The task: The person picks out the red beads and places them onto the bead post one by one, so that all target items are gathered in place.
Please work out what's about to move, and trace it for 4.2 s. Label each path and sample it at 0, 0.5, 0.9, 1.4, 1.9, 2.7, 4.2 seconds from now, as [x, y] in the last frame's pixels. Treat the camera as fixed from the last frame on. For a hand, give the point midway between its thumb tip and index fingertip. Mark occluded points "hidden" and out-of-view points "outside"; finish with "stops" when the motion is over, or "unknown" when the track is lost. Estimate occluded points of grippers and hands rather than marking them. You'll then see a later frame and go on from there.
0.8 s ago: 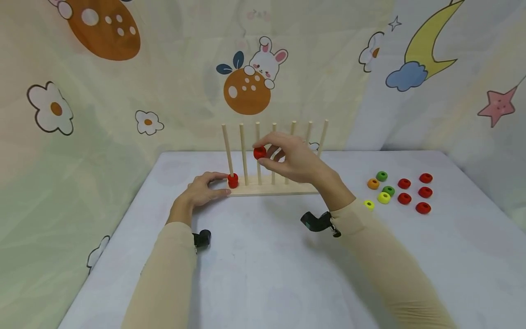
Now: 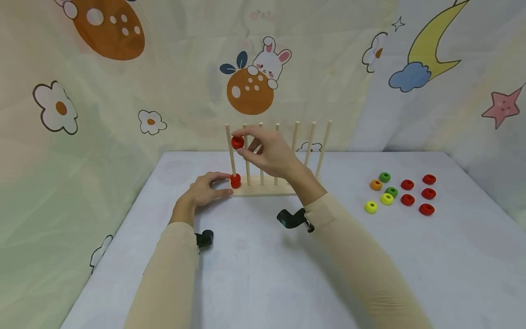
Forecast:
red wooden bead: [238, 143] [229, 120] [228, 120] [234, 173] stops
right hand: [237, 144] [227, 124] [225, 122] [223, 131] [237, 128] [282, 139] [358, 155]

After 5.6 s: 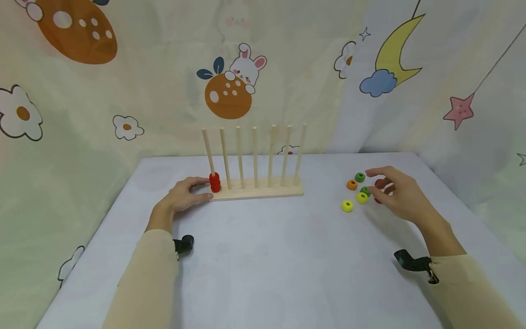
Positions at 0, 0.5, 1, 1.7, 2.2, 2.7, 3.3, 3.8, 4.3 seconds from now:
red wooden bead: [396, 206] [396, 206] [396, 206] [396, 206] [396, 206] [390, 206] [398, 191] [367, 180] [354, 171]
right hand: [372, 184] [385, 188] [394, 196] [400, 206] [399, 209] [390, 209] [385, 194] [366, 184] [355, 175]

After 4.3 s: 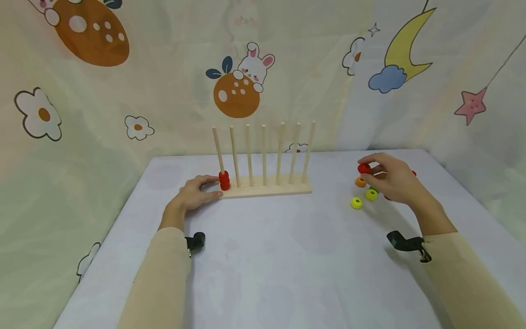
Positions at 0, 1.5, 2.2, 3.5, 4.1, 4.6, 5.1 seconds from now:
red wooden bead: [364, 168] [321, 156] [301, 152] [259, 143] [240, 137] [222, 132] [216, 126]
right hand: [365, 172] [320, 158] [298, 155] [258, 146] [237, 140] [219, 133] [212, 127]

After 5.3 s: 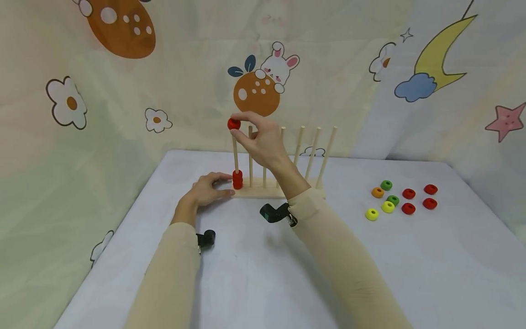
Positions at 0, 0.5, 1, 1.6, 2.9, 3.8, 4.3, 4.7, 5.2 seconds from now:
red wooden bead: [234, 123] [237, 168] stops
right hand: [232, 124] [230, 128] [247, 144] [281, 159] [336, 175] [367, 181] [387, 185] [400, 189] [407, 193]

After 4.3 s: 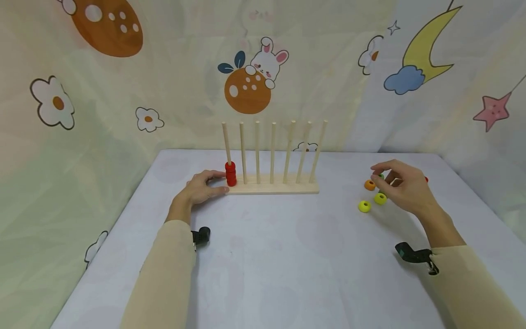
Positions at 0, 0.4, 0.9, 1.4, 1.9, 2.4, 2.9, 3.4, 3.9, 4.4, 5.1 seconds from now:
red wooden bead: [399, 200] [399, 200] [399, 200] [399, 200] [399, 200] [397, 200] [400, 192] [389, 182] [366, 175] [349, 167] [331, 161]
right hand: [377, 177] [390, 181] [397, 185] [399, 191] [399, 198] [398, 203] [397, 192] [389, 186] [368, 177] [350, 171] [332, 165]

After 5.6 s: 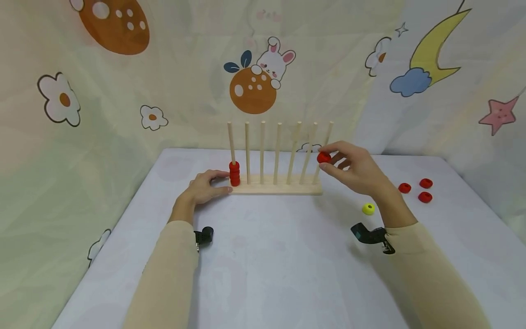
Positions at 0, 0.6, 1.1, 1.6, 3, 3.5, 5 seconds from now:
red wooden bead: [324, 157] [305, 154] [292, 153] [278, 151] [238, 134] [229, 123] [233, 159]
right hand: [323, 160] [303, 157] [291, 157] [275, 154] [238, 135] [227, 123] [241, 142]

